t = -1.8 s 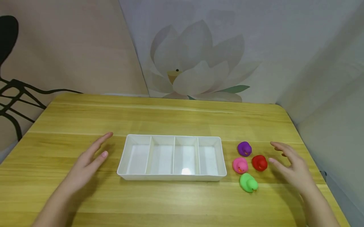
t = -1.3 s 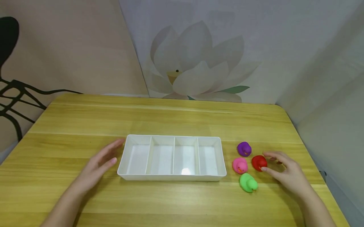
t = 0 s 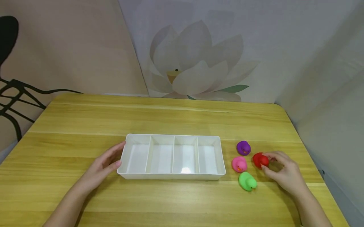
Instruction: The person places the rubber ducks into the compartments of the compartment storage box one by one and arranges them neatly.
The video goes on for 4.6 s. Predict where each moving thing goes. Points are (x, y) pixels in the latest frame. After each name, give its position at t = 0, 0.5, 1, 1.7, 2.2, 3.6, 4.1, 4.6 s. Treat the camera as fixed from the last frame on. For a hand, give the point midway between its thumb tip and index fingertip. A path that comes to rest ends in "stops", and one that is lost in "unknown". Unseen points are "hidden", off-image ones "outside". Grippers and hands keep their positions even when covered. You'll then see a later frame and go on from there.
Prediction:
red rubber duck: (260, 160) (263, 158) (259, 155) (235, 155) (211, 156) (156, 155) (146, 154) (143, 154)
right hand: (259, 161) (262, 160) (258, 159) (234, 158) (209, 158) (153, 157) (143, 155) (139, 154)

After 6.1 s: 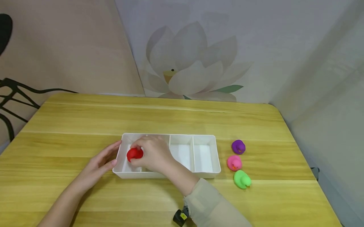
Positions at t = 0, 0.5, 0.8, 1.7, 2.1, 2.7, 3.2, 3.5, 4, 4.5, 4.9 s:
right hand: (129, 155) (128, 157) (128, 158) (127, 158) (127, 157) (126, 157) (125, 156) (126, 155) (136, 153) (162, 160) (194, 167)

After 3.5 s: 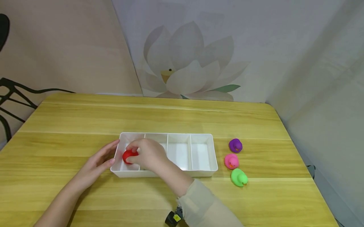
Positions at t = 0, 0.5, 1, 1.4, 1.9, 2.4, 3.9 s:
right hand: (124, 154) (133, 151) (160, 158) (191, 165) (229, 177) (243, 178) (241, 179)

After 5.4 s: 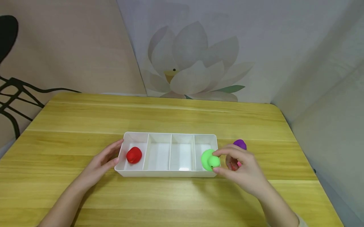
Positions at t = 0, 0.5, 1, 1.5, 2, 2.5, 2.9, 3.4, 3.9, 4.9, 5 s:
green rubber duck: (210, 160) (191, 156) (175, 152) (165, 150) (160, 151) (159, 153) stops
right hand: (210, 164) (189, 160) (172, 154) (161, 152) (155, 151) (153, 152) (153, 154) (153, 154) (153, 155) (163, 151) (166, 152)

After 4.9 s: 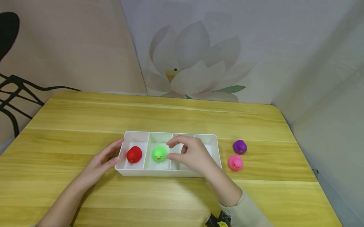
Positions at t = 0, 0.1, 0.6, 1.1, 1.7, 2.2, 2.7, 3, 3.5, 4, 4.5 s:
right hand: (163, 151) (167, 152) (191, 158) (217, 161) (233, 162) (235, 162) (235, 164) (234, 164) (235, 163) stops

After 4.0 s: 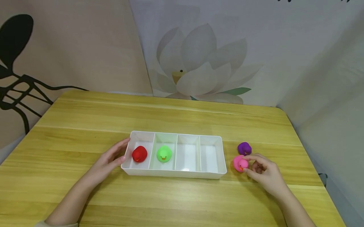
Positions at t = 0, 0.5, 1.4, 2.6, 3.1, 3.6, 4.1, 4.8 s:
pink rubber duck: (241, 163) (242, 161) (226, 152) (195, 145) (191, 148) (189, 151) (188, 153) (188, 155)
right hand: (240, 165) (242, 164) (225, 157) (192, 148) (187, 149) (185, 151) (184, 153) (185, 155)

